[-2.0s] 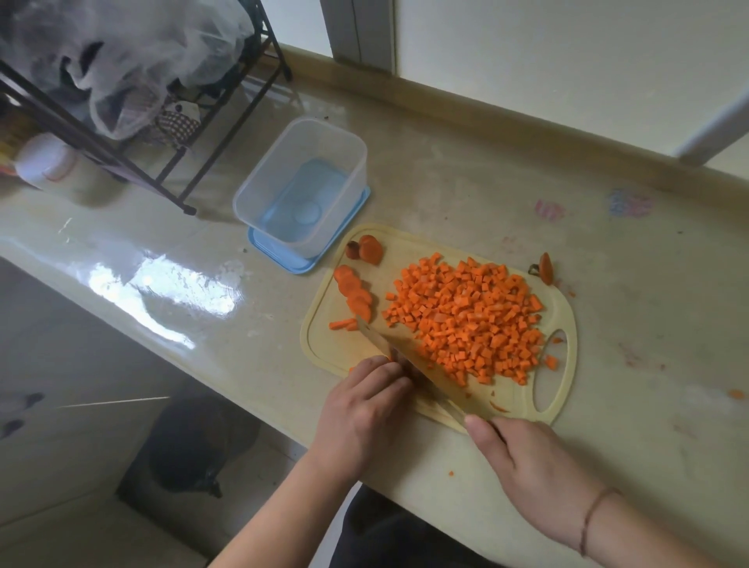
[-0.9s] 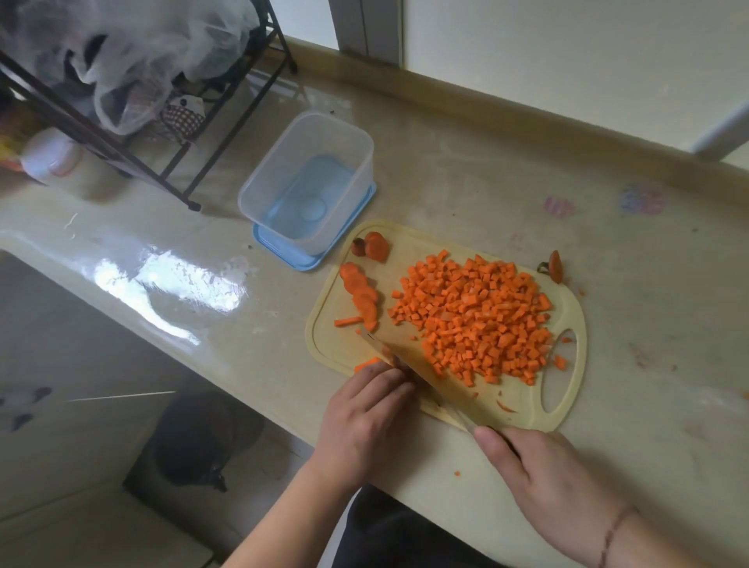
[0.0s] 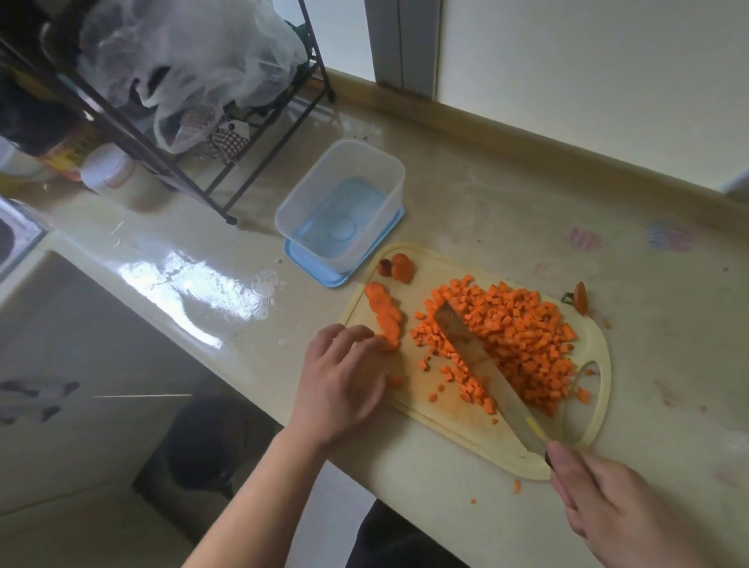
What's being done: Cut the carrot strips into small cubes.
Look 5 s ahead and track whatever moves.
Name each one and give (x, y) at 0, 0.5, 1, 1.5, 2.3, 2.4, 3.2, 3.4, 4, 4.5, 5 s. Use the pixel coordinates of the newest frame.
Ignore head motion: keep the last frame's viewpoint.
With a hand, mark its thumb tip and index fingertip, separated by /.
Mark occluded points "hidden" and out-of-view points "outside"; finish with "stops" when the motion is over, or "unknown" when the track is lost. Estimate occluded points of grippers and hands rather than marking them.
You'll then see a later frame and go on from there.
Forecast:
kitchen cleaver with black handle: (497, 386) (488, 396) (486, 401) (490, 403) (478, 417) (477, 420) (475, 407) (468, 412) (469, 408) (453, 400) (464, 423)
bunch of carrot strips: (392, 379) (405, 373) (405, 380) (405, 380) (406, 377) (403, 376) (425, 382) (423, 380) (427, 380) (424, 380) (418, 382)
left hand: (383, 364)/(382, 342) (400, 383)/(405, 373) (366, 337)/(399, 317) (376, 326)/(372, 314) (407, 383)/(418, 365) (402, 378)/(404, 366) (432, 386)/(422, 366) (429, 386)/(431, 376) (426, 391)/(427, 381) (423, 390)/(427, 384) (415, 395)/(422, 385)
right hand: (551, 445)/(561, 497) (546, 457)/(561, 505) (546, 460)/(544, 500) (557, 472)/(556, 502) (536, 476)/(546, 527) (536, 481)/(551, 539) (527, 460)/(534, 512) (513, 467)/(536, 517) (517, 453)/(539, 509) (510, 446)/(512, 490) (524, 475)/(519, 511)

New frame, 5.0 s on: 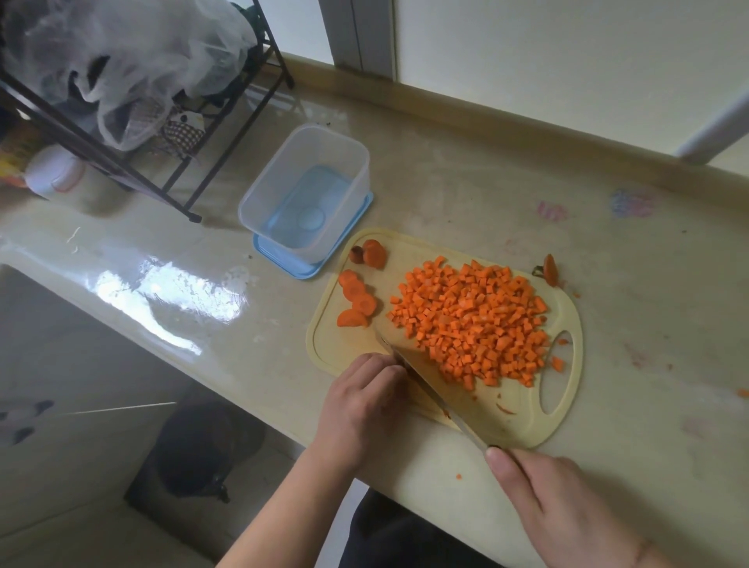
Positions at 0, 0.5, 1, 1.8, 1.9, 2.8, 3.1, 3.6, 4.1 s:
kitchen cleaver with black handle: (442, 402) (440, 384) (439, 399) (468, 357) (483, 357) (493, 385) (496, 379) (487, 373) (476, 367)
left hand: (396, 379)/(402, 369) (389, 366)/(396, 367) (399, 375)/(400, 374) (405, 351)/(415, 346) (407, 348)/(415, 344) (456, 300)/(458, 298) (352, 289)/(362, 281) (356, 315)/(356, 307) (359, 297)/(362, 283)
right hand: (501, 445)/(501, 481) (494, 431)/(516, 471) (507, 455)/(503, 476) (537, 419)/(550, 458) (563, 431)/(568, 461) (506, 432)/(537, 406) (576, 513)/(558, 432) (528, 453)/(551, 468) (513, 447)/(536, 476)

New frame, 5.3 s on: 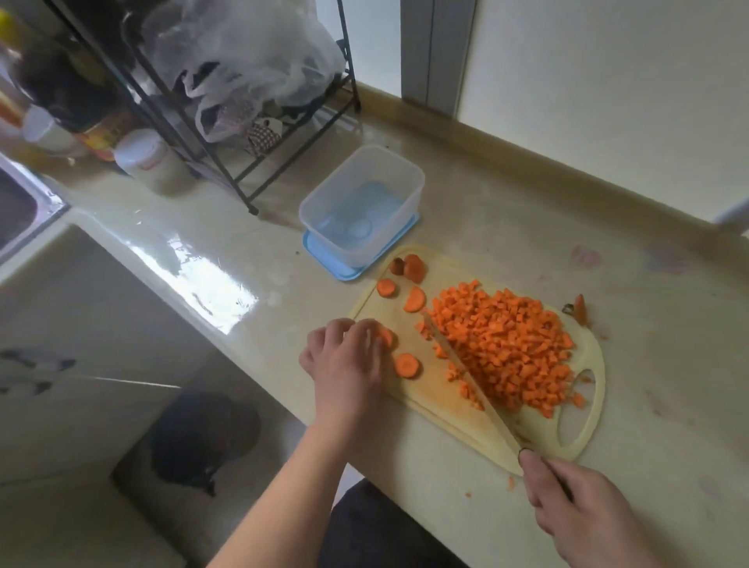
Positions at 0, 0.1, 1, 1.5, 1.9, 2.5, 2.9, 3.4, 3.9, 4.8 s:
kitchen cleaver with black handle: (480, 392) (471, 394) (470, 401) (460, 403) (463, 401) (457, 401) (457, 417) (455, 409) (513, 404) (512, 410)
round carrot slice: (406, 365) (406, 365) (427, 373) (426, 374) (425, 374) (419, 377) (418, 377) (419, 378) (436, 368) (431, 371)
left hand: (377, 332)/(373, 323) (382, 340)/(377, 319) (424, 386)/(425, 377) (428, 385)/(430, 375) (423, 387)/(422, 382) (416, 390)/(415, 388) (409, 389)/(416, 386) (413, 387)/(416, 386) (444, 363)/(435, 353) (433, 364)/(430, 363)
right hand: (517, 454)/(535, 508) (512, 454)/(529, 507) (514, 452)/(512, 479) (520, 460)/(486, 466) (542, 459)/(510, 472) (489, 439)/(496, 491) (523, 482)/(501, 493) (515, 463)/(497, 482) (573, 484)/(543, 488) (590, 493)/(559, 506)

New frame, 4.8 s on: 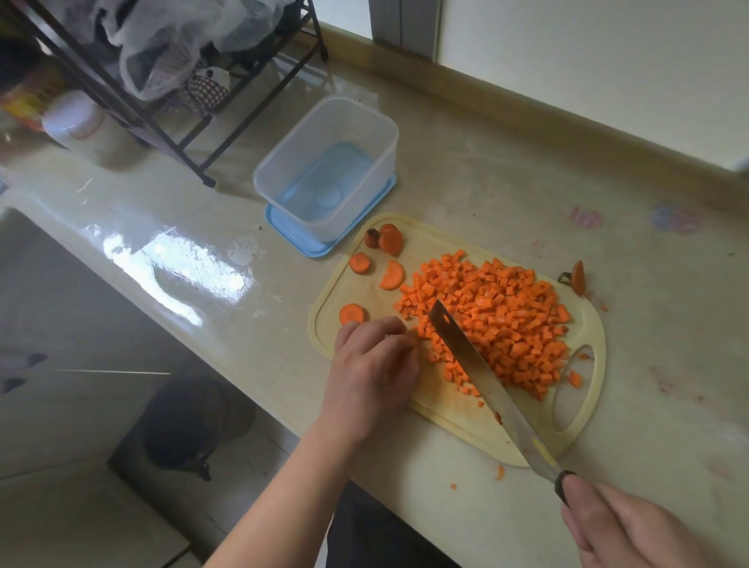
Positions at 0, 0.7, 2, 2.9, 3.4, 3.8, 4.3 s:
kitchen cleaver with black handle: (500, 398) (498, 399) hidden (496, 397) (460, 387) (453, 393) (457, 394)
left hand: (414, 346)/(410, 346) (419, 343)/(416, 336) (426, 357)/(425, 358) (403, 360)/(403, 347) (421, 362)/(414, 354) (417, 368)/(416, 360) (418, 364)/(417, 360)
right hand: (589, 502)/(554, 502) (567, 477)/(546, 494) unknown

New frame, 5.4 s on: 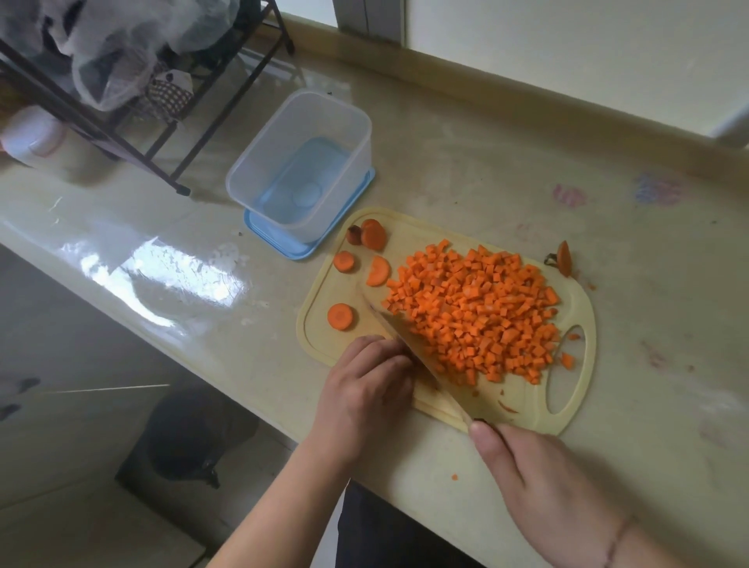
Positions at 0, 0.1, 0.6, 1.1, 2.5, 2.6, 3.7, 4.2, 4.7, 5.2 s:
kitchen cleaver with black handle: (431, 369) (441, 370) (440, 395) (444, 360) (476, 371) (470, 373) (412, 370) (404, 367) (408, 382) (403, 382)
round carrot slice: (341, 316) (341, 316) (341, 316) (341, 316) (341, 316) (341, 316) (381, 344) (381, 349) (377, 354) (373, 356)
left hand: (405, 366)/(407, 357) (405, 366)/(405, 360) (405, 367)/(405, 361) (402, 352)/(415, 344) (495, 307)/(490, 300) (476, 277)/(481, 270) (380, 359)/(383, 347) (383, 358)/(384, 347) (379, 362)/(379, 354) (370, 371)/(372, 359)
right hand: (497, 432)/(499, 471) (495, 423)/(511, 468) (500, 451)/(504, 485) (502, 416)/(517, 456) (476, 431)/(514, 405) (475, 452)/(514, 409) (454, 421)/(490, 472) (458, 419)/(469, 458) (463, 439)/(468, 462) (458, 437)/(476, 474)

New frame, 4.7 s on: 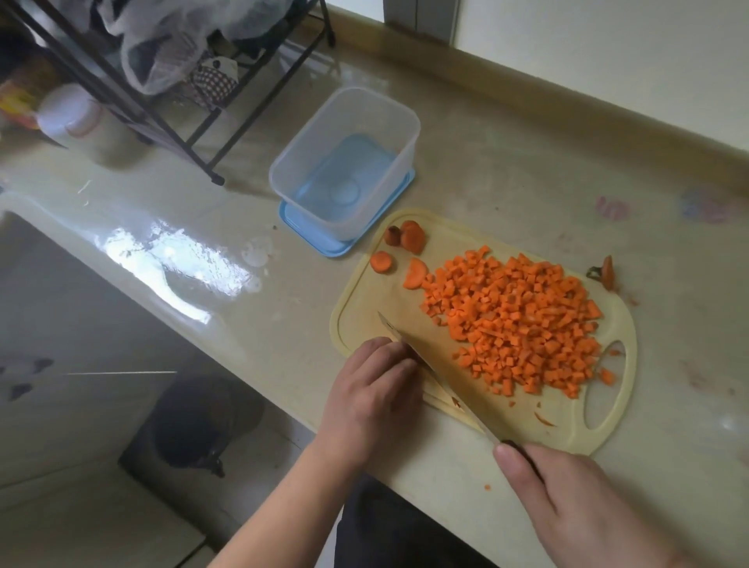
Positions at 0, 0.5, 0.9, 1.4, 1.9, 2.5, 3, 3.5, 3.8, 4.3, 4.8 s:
kitchen cleaver with black handle: (451, 390) (447, 390) (434, 372) (424, 375) (464, 367) (480, 370) (485, 364) (489, 365) (489, 368) (491, 368) (484, 372)
round carrot slice: (412, 358) (405, 359) (406, 355) (400, 354) (401, 348) (399, 344) (410, 338) (417, 341) stops
left hand: (415, 366)/(414, 358) (401, 374)/(405, 362) (392, 364)/(400, 361) (394, 359)/(401, 363) (396, 352)/(389, 339) (416, 338)/(405, 327) (424, 339)/(410, 328) (424, 339)/(423, 329) (404, 338)/(415, 332) (401, 358)/(424, 331) (414, 354)/(420, 338)
right hand: (520, 454)/(506, 474) (516, 452)/(517, 487) (491, 415)/(520, 475) (481, 426)/(505, 474) (531, 436)/(548, 471) (570, 453)/(569, 484) (584, 450)/(555, 460) (566, 441)/(558, 456) (563, 439)/(566, 472) (556, 429)/(579, 487) (548, 436)/(563, 484)

